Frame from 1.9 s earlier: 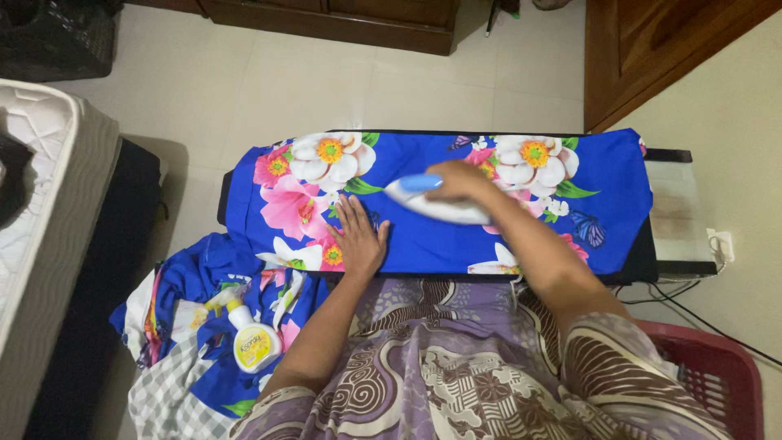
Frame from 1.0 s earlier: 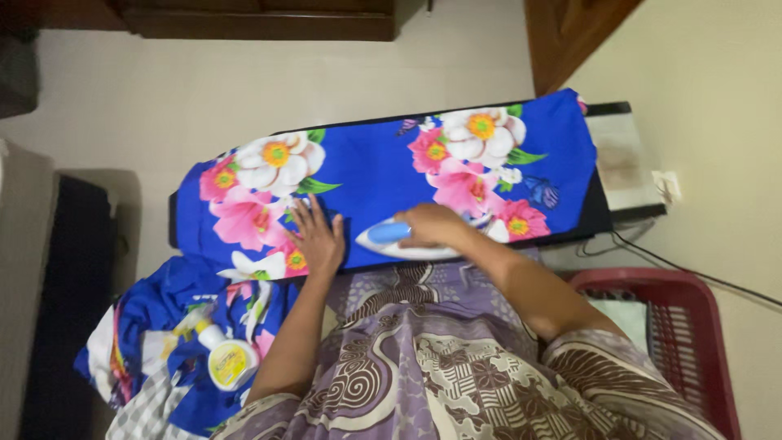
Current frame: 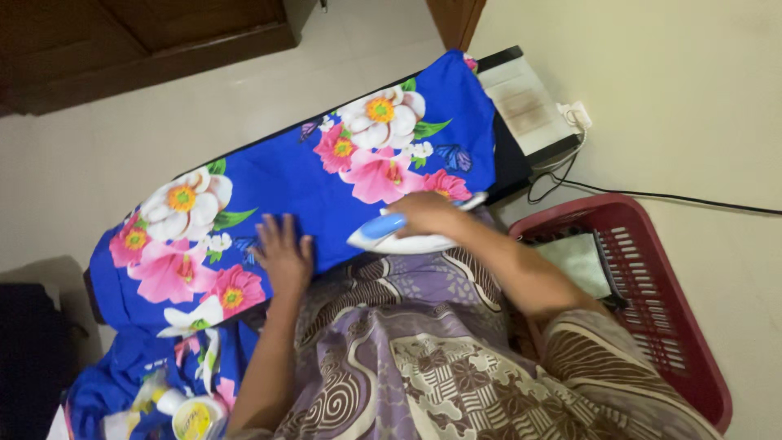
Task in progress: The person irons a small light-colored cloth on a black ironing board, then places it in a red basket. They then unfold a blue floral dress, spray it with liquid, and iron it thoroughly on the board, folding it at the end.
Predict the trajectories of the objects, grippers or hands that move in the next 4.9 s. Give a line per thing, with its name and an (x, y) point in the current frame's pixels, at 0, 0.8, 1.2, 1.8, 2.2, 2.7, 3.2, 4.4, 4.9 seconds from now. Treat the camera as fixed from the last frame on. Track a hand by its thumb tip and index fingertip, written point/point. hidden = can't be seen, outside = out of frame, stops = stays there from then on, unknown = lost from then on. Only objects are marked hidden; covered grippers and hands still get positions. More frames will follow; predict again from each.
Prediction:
white and blue iron: (406, 233) (537, 138) (546, 140) stops
blue floral dress: (299, 196) (297, 205) (301, 207) (303, 210) (252, 234) (249, 234) (305, 219) (321, 218) (324, 217)
left hand: (310, 237)/(285, 214) (393, 251)/(380, 214) (394, 250)/(381, 214) (396, 247)/(380, 215) (238, 231)/(275, 221) (238, 251)/(242, 249) (297, 238)/(297, 239) (208, 219)/(234, 229) (211, 234)/(208, 229)
right hand: (402, 239)/(394, 223) (528, 121)/(549, 107) (502, 145)/(507, 149) (517, 111)/(523, 110) (299, 292)/(278, 272) (395, 223)/(408, 200) (449, 196)/(457, 199) (399, 259)/(386, 236) (400, 263)/(389, 240)

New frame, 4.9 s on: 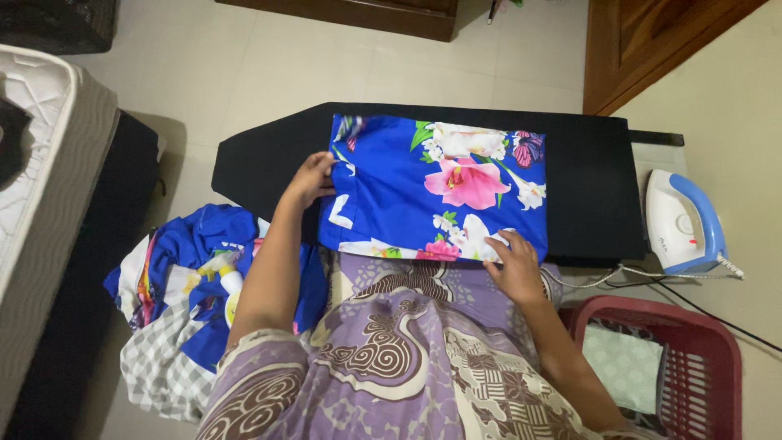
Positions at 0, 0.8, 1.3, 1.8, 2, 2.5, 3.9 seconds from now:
blue floral dress: (436, 189) (434, 191) (428, 193) (432, 188) (431, 190) (451, 219) (442, 178)
left hand: (332, 157)/(327, 152) (326, 206)/(302, 179) (325, 211)/(313, 213) (322, 231)/(314, 233) (328, 231)/(310, 228) (303, 195)/(306, 180) (360, 192)/(343, 187)
right hand: (486, 264)/(488, 239) (533, 268)/(534, 252) (537, 272)/(547, 267) (537, 269)/(536, 260) (544, 265)/(539, 259) (640, 242)/(640, 238) (574, 230)/(588, 218)

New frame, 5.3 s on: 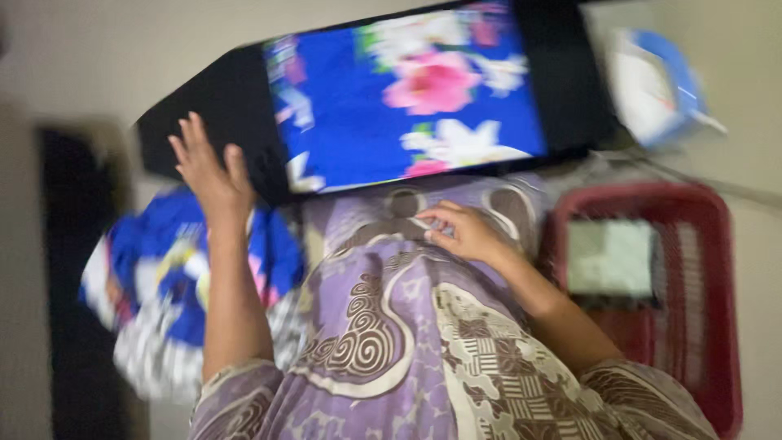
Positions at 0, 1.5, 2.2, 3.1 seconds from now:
white and yellow spray bottle: (195, 271) (421, 214) (481, 198) (176, 205)
left hand: (239, 147)/(199, 119) (358, 248)/(348, 216) (286, 234)/(279, 223) (214, 231)/(153, 215)
right hand: (431, 236)/(424, 216) (406, 161)/(403, 156) (458, 155)/(465, 151) (331, 170)/(326, 132)

